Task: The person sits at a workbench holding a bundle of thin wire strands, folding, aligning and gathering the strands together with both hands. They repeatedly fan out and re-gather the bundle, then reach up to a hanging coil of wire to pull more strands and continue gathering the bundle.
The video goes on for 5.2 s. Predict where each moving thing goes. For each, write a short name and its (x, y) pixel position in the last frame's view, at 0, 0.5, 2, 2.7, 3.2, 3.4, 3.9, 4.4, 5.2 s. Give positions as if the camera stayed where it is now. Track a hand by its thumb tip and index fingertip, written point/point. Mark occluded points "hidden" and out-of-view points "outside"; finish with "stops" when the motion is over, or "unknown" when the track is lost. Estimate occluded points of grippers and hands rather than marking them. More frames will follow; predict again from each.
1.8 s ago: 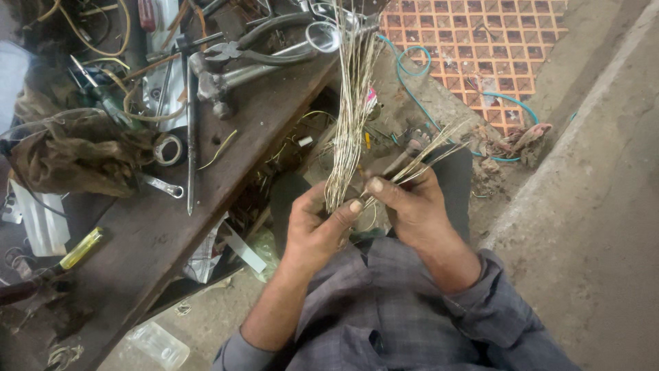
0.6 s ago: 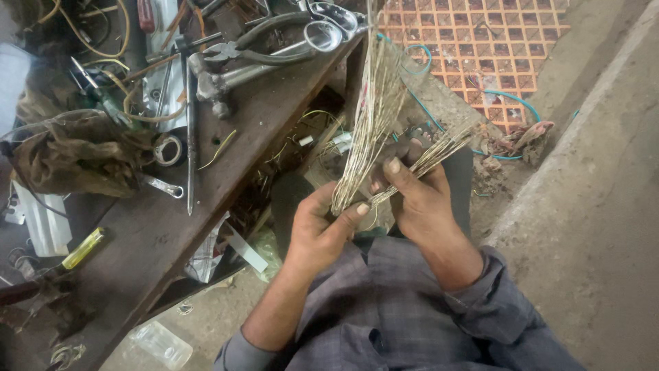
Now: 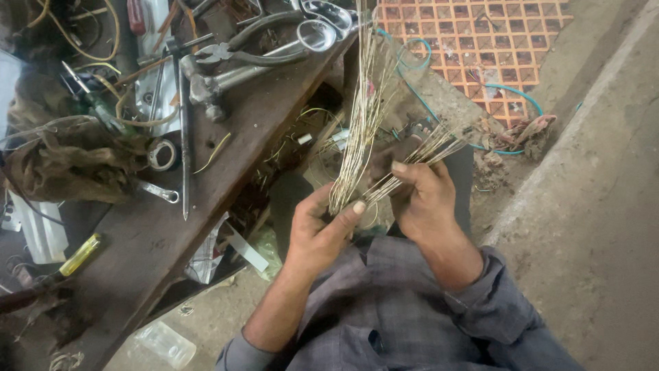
bundle of thin wire strands: (349, 179) (352, 182) (339, 182) (338, 183) (334, 183) (338, 181) (352, 184) (348, 184) (336, 183)
left hand: (362, 207)/(364, 194) (364, 208)/(365, 194) (355, 204)/(355, 193) (353, 202)/(355, 196) (350, 199)/(352, 190) (355, 200)/(358, 190) (364, 208)/(366, 197) (359, 206)/(361, 198) (346, 204)/(350, 195)
right hand: (400, 165)/(394, 154) (390, 164)/(387, 161) (370, 186)/(373, 164) (383, 172)/(379, 160) (393, 184)/(393, 175) (396, 177)/(392, 159) (410, 154)/(397, 177) (393, 157)/(393, 161) (402, 175)/(397, 180)

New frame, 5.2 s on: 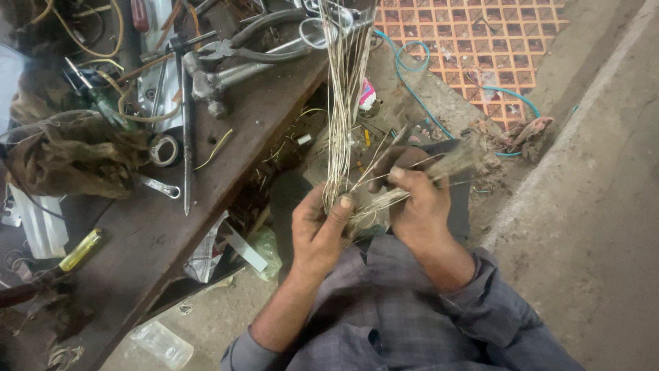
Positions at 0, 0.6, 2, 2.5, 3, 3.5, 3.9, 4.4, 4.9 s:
right hand: (402, 171)/(397, 176) (400, 170)/(403, 146) (399, 173)/(392, 164) (388, 171)/(387, 167) (380, 183)/(377, 171) (382, 185)/(378, 163) (377, 187)/(377, 164) (382, 180)/(389, 145) (381, 178)/(374, 156)

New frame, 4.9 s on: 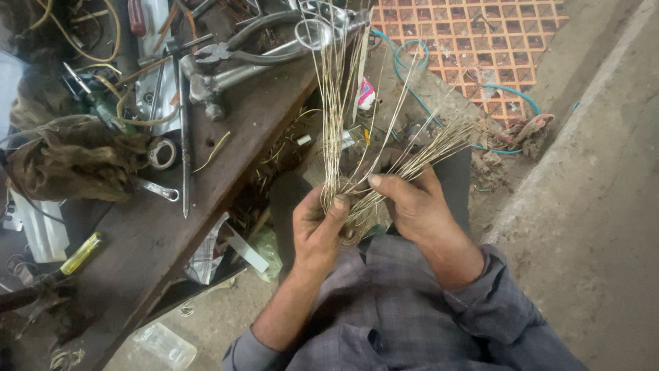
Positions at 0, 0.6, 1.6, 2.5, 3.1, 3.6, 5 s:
bundle of thin wire strands: (332, 181) (335, 181) (312, 179) (316, 179) (302, 177) (341, 190) (340, 198)
left hand: (341, 200)/(350, 189) (346, 202)/(352, 192) (331, 198)/(334, 191) (343, 181)/(343, 176) (328, 197)/(330, 186) (356, 217)/(355, 210) (360, 216)/(358, 195)
right hand: (378, 179)/(371, 157) (374, 182)/(375, 151) (390, 177)/(388, 181) (300, 327)/(305, 285) (336, 365)/(328, 326) (376, 203)/(357, 175) (379, 199)/(377, 185)

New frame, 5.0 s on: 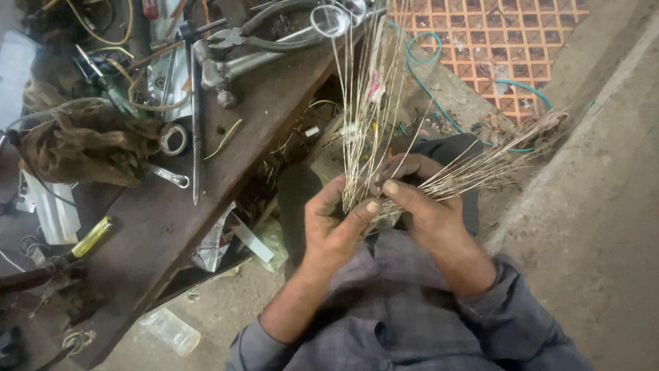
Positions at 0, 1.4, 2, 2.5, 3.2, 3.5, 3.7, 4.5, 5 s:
bundle of thin wire strands: (353, 185) (358, 181) (357, 182) (359, 180) (355, 179) (354, 180) (358, 183) (384, 201) (388, 200)
left hand: (373, 205)/(371, 183) (370, 202)/(374, 187) (374, 202)/(376, 186) (373, 201)/(374, 186) (368, 200)/(371, 181) (366, 200)/(370, 179) (368, 200)/(372, 184) (361, 195)/(371, 184) (367, 200)/(375, 187)
right hand: (393, 187)/(391, 173) (404, 173)/(400, 168) (391, 177)/(385, 164) (388, 172)/(386, 161) (387, 178)/(384, 168) (385, 183)/(383, 162) (396, 180)/(393, 156) (405, 163)/(396, 151) (412, 159)/(403, 157)

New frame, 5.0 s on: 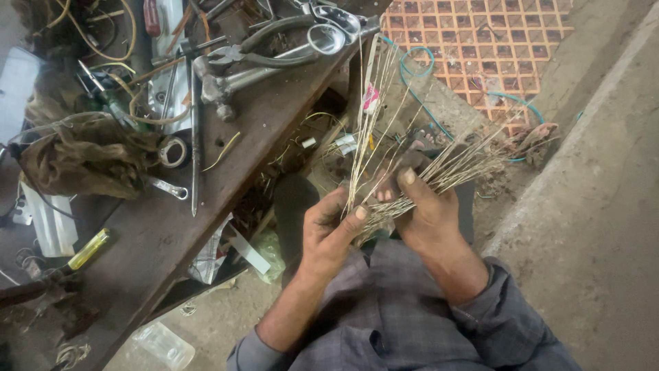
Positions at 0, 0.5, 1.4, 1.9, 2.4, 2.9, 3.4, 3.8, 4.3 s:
left hand: (363, 212)/(371, 198) (363, 212)/(370, 202) (369, 216)/(371, 205) (359, 204)/(367, 202) (361, 202)/(367, 196) (364, 206)/(368, 200) (370, 212)/(372, 210) stops
right hand: (406, 171)/(397, 169) (416, 182)/(407, 184) (392, 190)/(386, 184) (407, 180)/(391, 180) (412, 175)/(402, 173) (411, 179)/(403, 187) (393, 184)/(388, 171) (392, 185)/(388, 170) (386, 182)/(384, 171)

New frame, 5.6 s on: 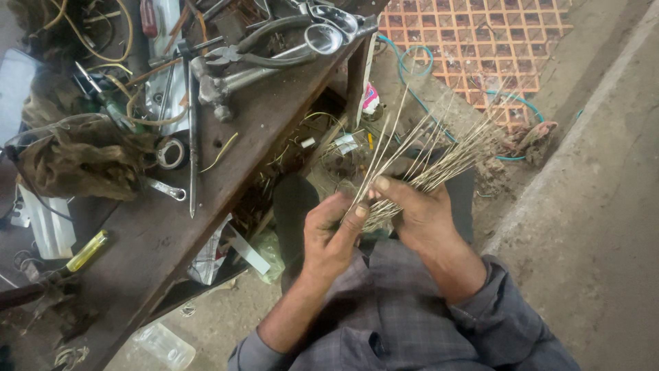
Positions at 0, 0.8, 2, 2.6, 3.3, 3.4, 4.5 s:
bundle of thin wire strands: (385, 208) (384, 205) (384, 204) (382, 207) (386, 204) (387, 197) (466, 170)
left hand: (362, 209)/(369, 205) (357, 205)/(366, 215) (357, 207)/(363, 219) (359, 208)/(366, 215) (362, 211)/(366, 216) (367, 209)/(368, 215) (433, 193)/(417, 168)
right hand: (384, 183)/(382, 174) (384, 178)/(381, 168) (382, 179)/(383, 167) (386, 187)/(382, 166) (388, 182)/(385, 170) (388, 178)/(386, 166) (489, 150)/(483, 142)

